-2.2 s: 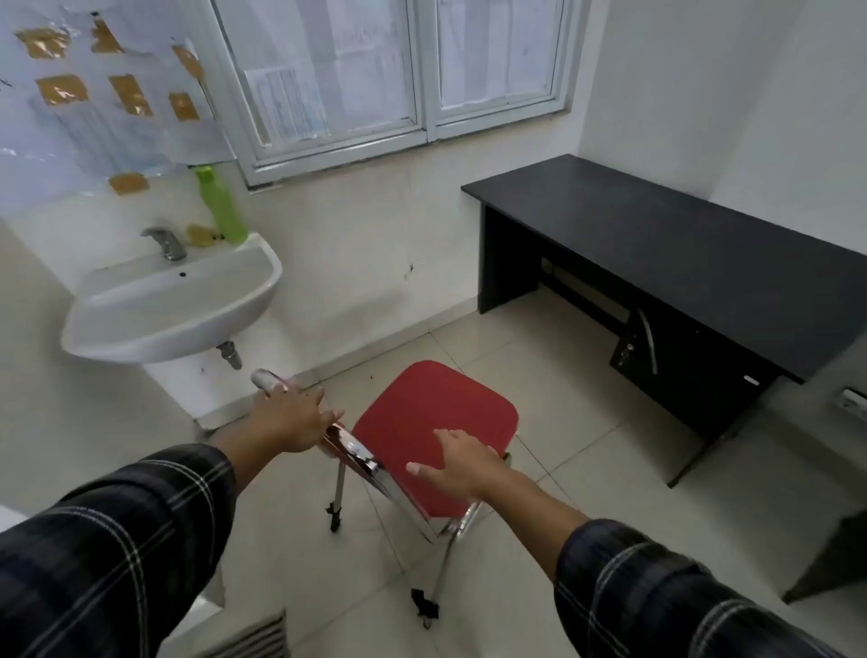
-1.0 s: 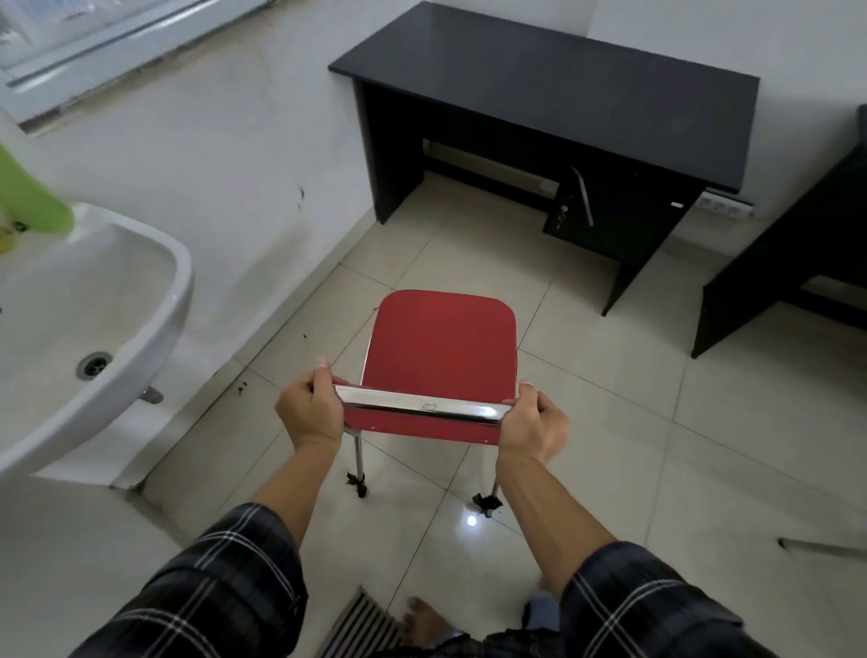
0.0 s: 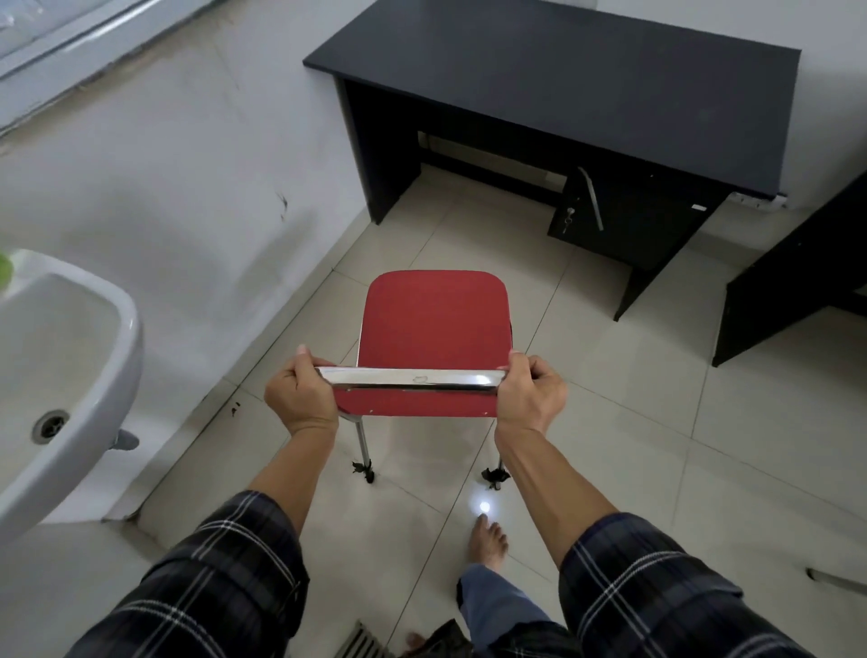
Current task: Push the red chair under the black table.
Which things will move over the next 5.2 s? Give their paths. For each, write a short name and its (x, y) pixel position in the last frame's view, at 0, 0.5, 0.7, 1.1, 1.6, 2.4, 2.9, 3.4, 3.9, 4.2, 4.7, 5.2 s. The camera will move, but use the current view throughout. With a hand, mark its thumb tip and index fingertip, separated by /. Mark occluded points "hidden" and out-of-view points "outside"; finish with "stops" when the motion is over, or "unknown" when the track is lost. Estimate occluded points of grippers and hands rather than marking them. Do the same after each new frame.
red chair: (433, 350) (443, 269) (438, 247) (414, 192) (404, 162) (402, 142) (408, 134) (418, 101) (418, 75) (404, 63) (369, 53) (384, 70)
left hand: (298, 349)/(333, 360) (325, 265)/(356, 274) (321, 243)/(352, 251) (316, 180)/(341, 188) (313, 145)/(335, 158) (311, 115)/(333, 135) (319, 110)/(338, 123) (334, 80)/(352, 83) (346, 48)/(363, 57) (339, 29)/(355, 38) (316, 7)/(325, 10) (353, 12)/(353, 29)
right hand: (514, 358)/(511, 388) (516, 268)/(515, 296) (506, 250)/(506, 276) (480, 201)/(475, 209) (465, 172)/(460, 177) (460, 140)/(473, 175) (448, 131)/(452, 143) (455, 100)/(457, 110) (454, 73)/(457, 82) (437, 62)/(441, 70) (405, 57)/(402, 60) (420, 58)/(418, 94)

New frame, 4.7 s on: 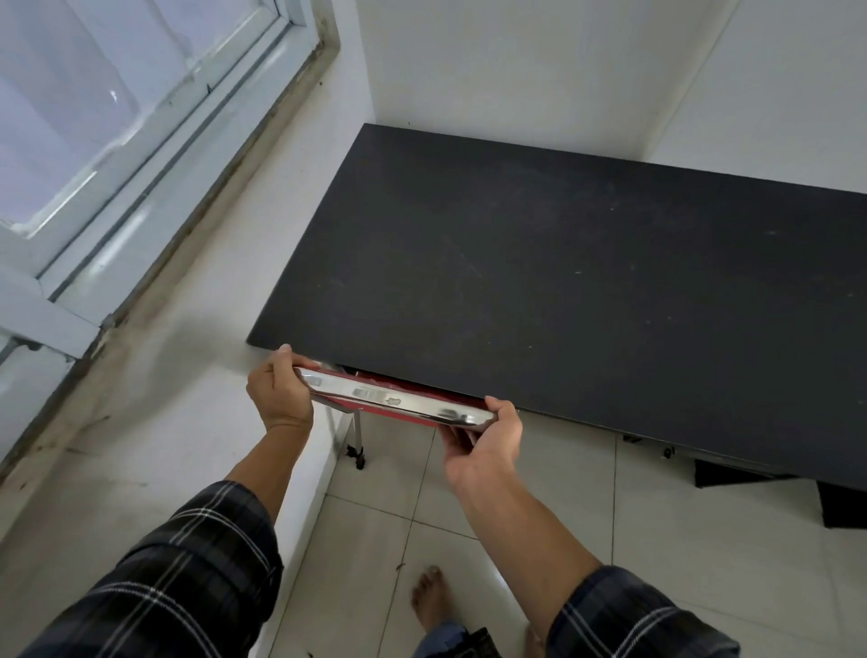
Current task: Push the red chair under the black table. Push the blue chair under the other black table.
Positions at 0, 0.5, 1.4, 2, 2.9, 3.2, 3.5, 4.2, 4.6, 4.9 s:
red chair: (404, 400) (424, 403) hidden hidden hidden hidden hidden hidden hidden (719, 518)
left hand: (280, 344)/(304, 355) (363, 353)/(365, 372) outside unknown
right hand: (475, 400)/(475, 412) (499, 391)/(492, 419) outside unknown

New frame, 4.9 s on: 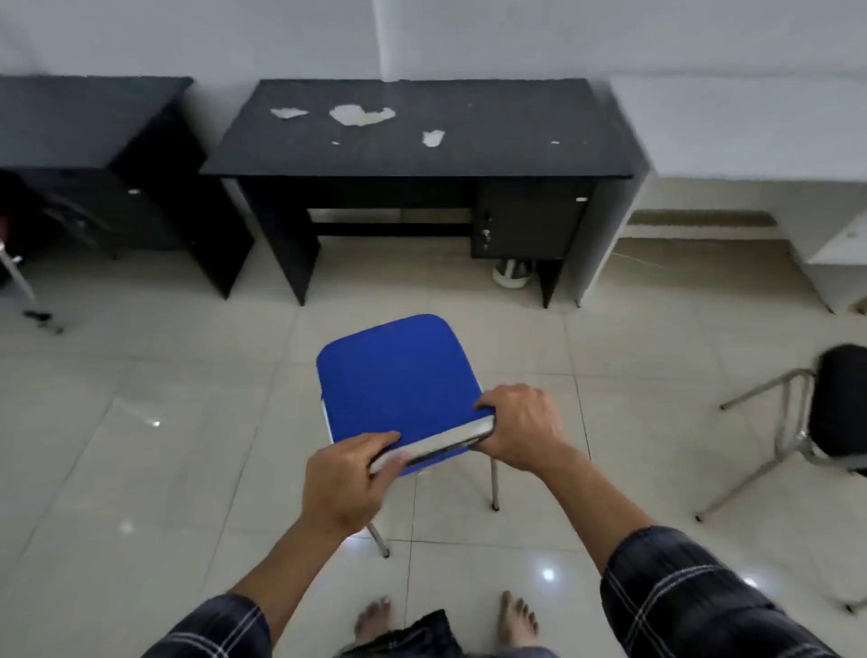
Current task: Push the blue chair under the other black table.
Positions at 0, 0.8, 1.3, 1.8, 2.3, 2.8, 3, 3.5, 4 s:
blue chair: (406, 400) (408, 396) (397, 373) (382, 338) (373, 318) (364, 280) (363, 265) (353, 230) (342, 199)
left hand: (403, 444)/(395, 438) (331, 418)/(363, 432) (313, 379)/(342, 395) (294, 327)/(316, 333) (334, 298)/(331, 306) (325, 258)/(320, 258) (323, 239)/(319, 239) (309, 201)/(306, 205) (291, 164)/(288, 167)
right hand: (463, 436)/(474, 409) (497, 352)/(514, 396) (479, 322)/(475, 364) (464, 310)/(476, 324) (436, 281)/(435, 283) (411, 244)/(413, 246) (406, 226)/(407, 228) (388, 190)/(388, 194) (365, 166)/(368, 169)

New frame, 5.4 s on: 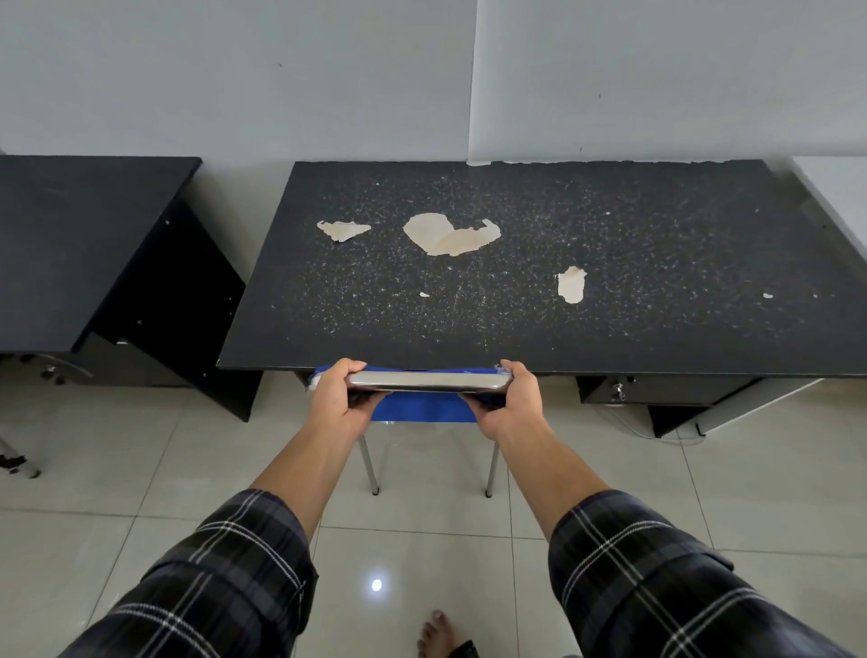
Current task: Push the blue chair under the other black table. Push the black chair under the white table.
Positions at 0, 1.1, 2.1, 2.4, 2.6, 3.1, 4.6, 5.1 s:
blue chair: (425, 399) (445, 368) stops
left hand: (369, 368)/(366, 370) (509, 461)/(458, 409) outside unknown
right hand: (489, 361)/(485, 370) (581, 465)/(614, 414) outside unknown

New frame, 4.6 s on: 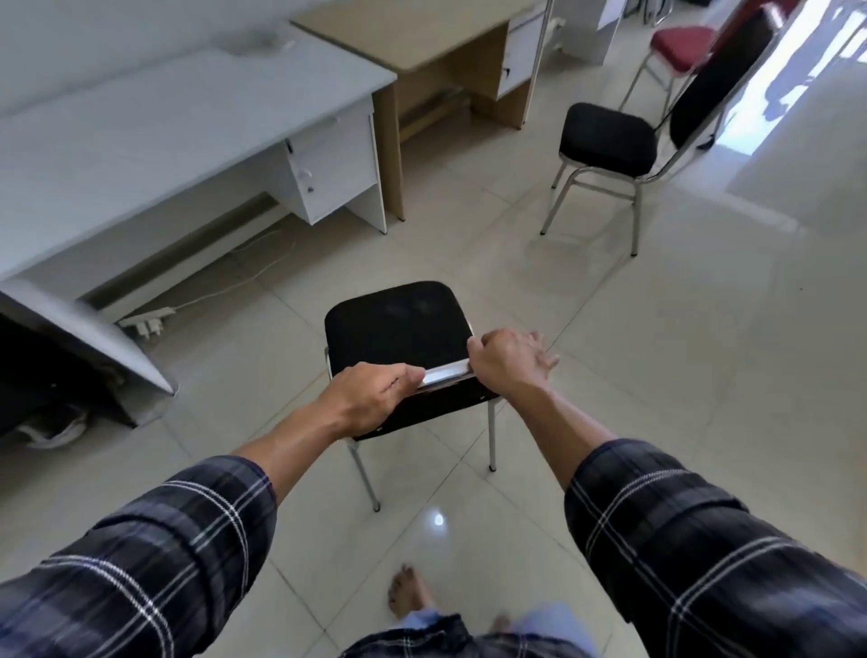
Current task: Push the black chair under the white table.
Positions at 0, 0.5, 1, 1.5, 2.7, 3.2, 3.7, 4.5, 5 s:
black chair: (409, 353) (411, 358) (413, 359) (418, 356) (324, 304) (262, 289) (200, 257) (160, 223) (149, 215)
left hand: (425, 365)/(422, 378) (363, 354)/(385, 381) (355, 367)/(368, 382) (365, 368)/(378, 376) (244, 302)/(248, 311) (172, 287)/(177, 299) (118, 252)/(122, 254) (61, 199)/(66, 201) (46, 180)/(52, 186)
right hand: (480, 342)/(480, 368) (492, 327)/(489, 355) (499, 342)/(515, 355) (499, 340)/(493, 346) (360, 267)/(359, 270) (285, 242)/(287, 249) (219, 199)/(222, 206) (157, 153)/(162, 159) (147, 144)/(157, 154)

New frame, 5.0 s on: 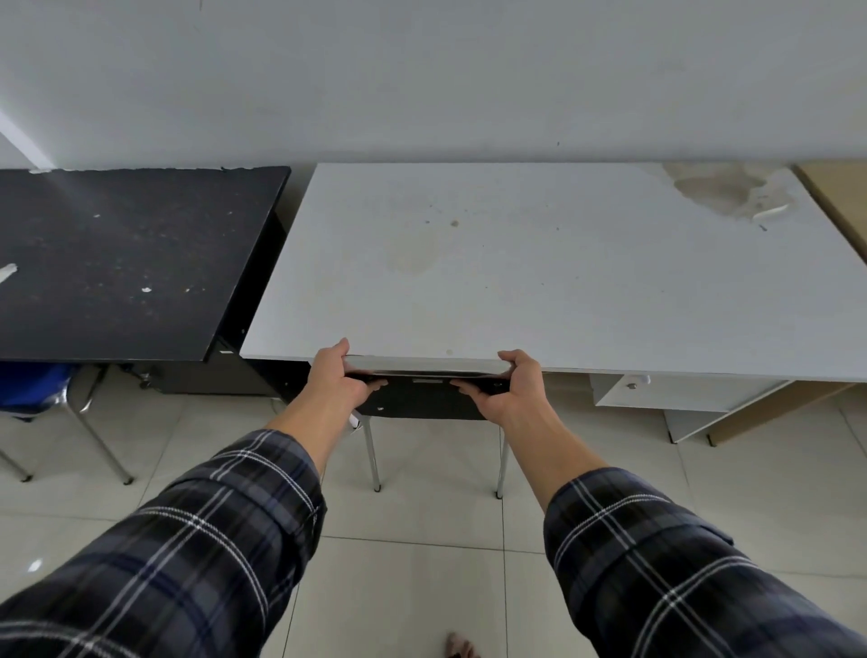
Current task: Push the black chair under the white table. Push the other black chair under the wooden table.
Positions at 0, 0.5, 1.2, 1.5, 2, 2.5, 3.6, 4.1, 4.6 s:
black chair: (431, 391) (427, 384) (410, 350) stops
left hand: (361, 341)/(360, 351) (366, 363)/(364, 386) outside outside unknown
right hand: (486, 355)/(489, 360) (497, 374)/(501, 390) outside outside unknown

